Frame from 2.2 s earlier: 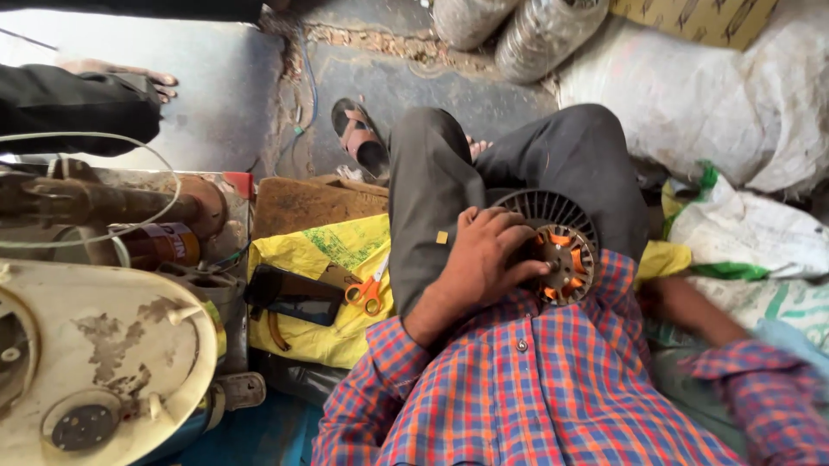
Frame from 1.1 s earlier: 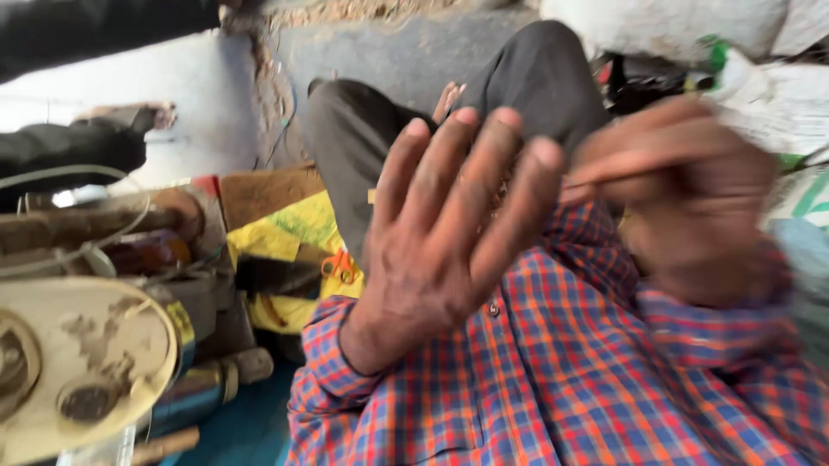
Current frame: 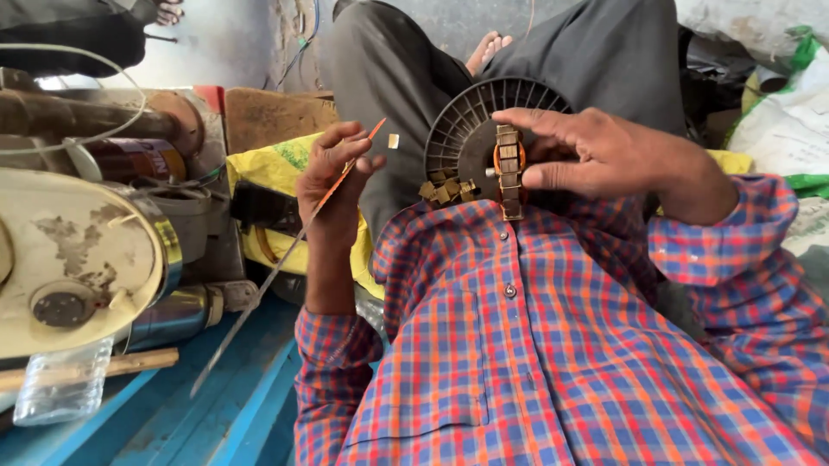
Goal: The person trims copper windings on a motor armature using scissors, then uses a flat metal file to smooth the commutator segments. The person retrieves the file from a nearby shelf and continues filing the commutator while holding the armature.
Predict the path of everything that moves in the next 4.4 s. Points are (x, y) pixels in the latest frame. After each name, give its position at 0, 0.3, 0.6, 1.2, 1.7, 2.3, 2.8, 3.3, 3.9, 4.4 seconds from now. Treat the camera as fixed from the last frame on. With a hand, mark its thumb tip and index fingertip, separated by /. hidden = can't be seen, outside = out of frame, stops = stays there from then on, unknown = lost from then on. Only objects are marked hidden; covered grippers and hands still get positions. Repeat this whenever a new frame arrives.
orange and black hacksaw blade: (291, 249) (369, 195) (326, 170) (333, 75) (293, 191) (351, 118) (370, 71) (445, 76) (366, 158) (442, 193)
left hand: (369, 162)/(362, 143) (469, 179)/(465, 164) (488, 163)/(488, 152) (419, 174)/(410, 136) (457, 165)/(473, 143) (518, 173)/(511, 163) (518, 172)/(513, 169) (531, 181)/(528, 173) (530, 192)/(522, 189) (492, 192)/(483, 182)
right hand: (533, 191)/(501, 112) (534, 172)/(503, 122) (534, 169)/(505, 121) (538, 171)/(509, 121) (532, 177)/(505, 122) (534, 178)/(508, 124) (533, 180)/(506, 125) (530, 185)/(504, 131) stops

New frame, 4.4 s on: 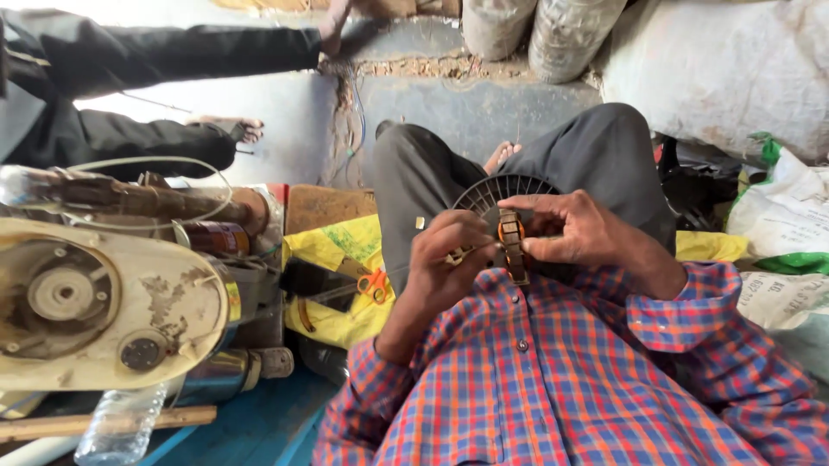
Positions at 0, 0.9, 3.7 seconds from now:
orange and black hacksaw blade: (453, 249) (457, 132) (471, 59)
right hand: (530, 245)/(503, 205) (528, 244)/(505, 203) (489, 70)/(495, 72)

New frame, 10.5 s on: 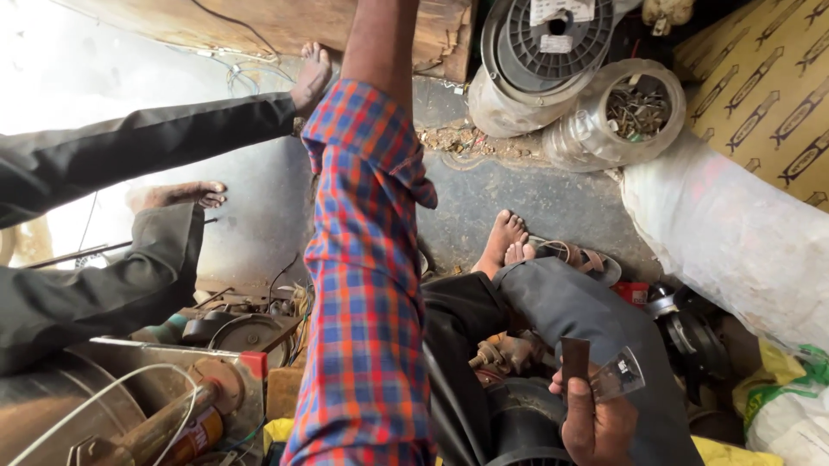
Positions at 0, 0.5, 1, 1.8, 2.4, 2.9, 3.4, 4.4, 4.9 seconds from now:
orange and black hacksaw blade: (609, 379) (609, 371) (621, 370) (589, 409) outside outside (216, 452) hidden hidden
flat brown metal file: (575, 369) (574, 365) (577, 366) (470, 369) outside outside hidden hidden hidden
right hand: (579, 379)/(567, 369) (577, 372)/(565, 365) (579, 374)/(565, 362) (565, 416)/(553, 395) (619, 461)/(609, 409) (577, 437)/(564, 413) (547, 442)/(602, 416) (535, 410)/(547, 387) (534, 402)/(545, 382)

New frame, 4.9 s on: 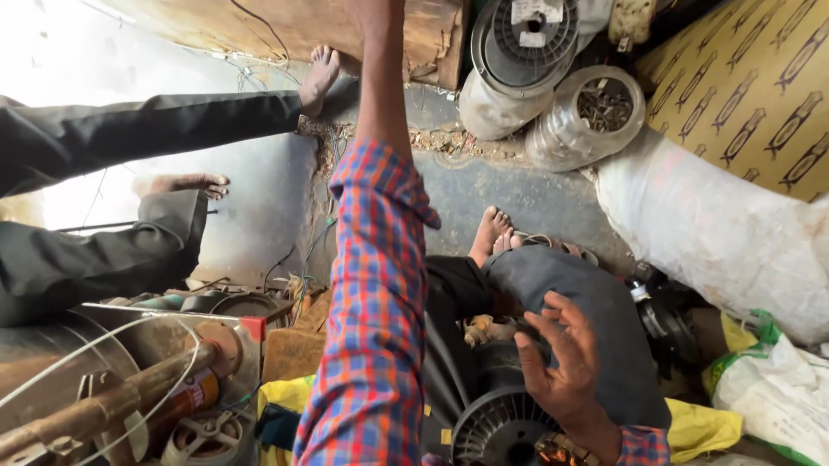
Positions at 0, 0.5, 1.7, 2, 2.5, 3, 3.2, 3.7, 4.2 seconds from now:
motor armature with copper windings: (560, 452) (560, 452) outside (542, 465) (526, 464) outside outside outside outside
right hand: (520, 340)/(530, 320) (526, 338)/(536, 318) outside/(597, 443) outside outside/(535, 457) outside outside outside/(535, 462) outside

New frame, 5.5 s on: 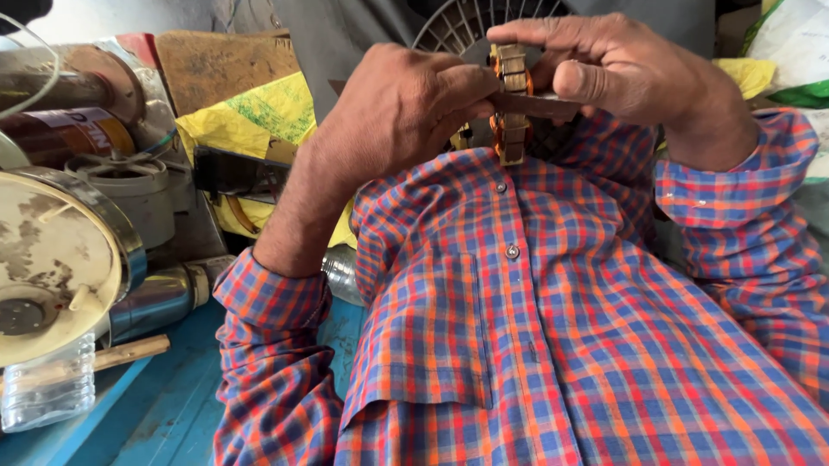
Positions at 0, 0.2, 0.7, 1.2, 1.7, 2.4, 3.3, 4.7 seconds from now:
motor armature with copper windings: (510, 104) (516, 103) (520, 103) (517, 103) (518, 104) (513, 105) (518, 96) (520, 87)
flat brown metal file: (479, 101) (470, 100) (459, 120) (460, 118) (416, 46) (478, 82) (472, 106) (454, 118)
left hand: (493, 112)/(490, 87) (499, 106)/(500, 82) (479, 126)/(494, 97) (488, 121)/(488, 97) (444, 97)/(424, 86) (494, 114)/(481, 76) (492, 119)/(496, 91) (490, 122)/(496, 94)
right hand: (564, 78)/(508, 37) (567, 98)/(506, 37) (560, 94)/(511, 39) (555, 102)/(512, 39) (554, 117)/(508, 44) (530, 120)/(505, 38) (543, 129)/(505, 32) (552, 120)/(511, 27)

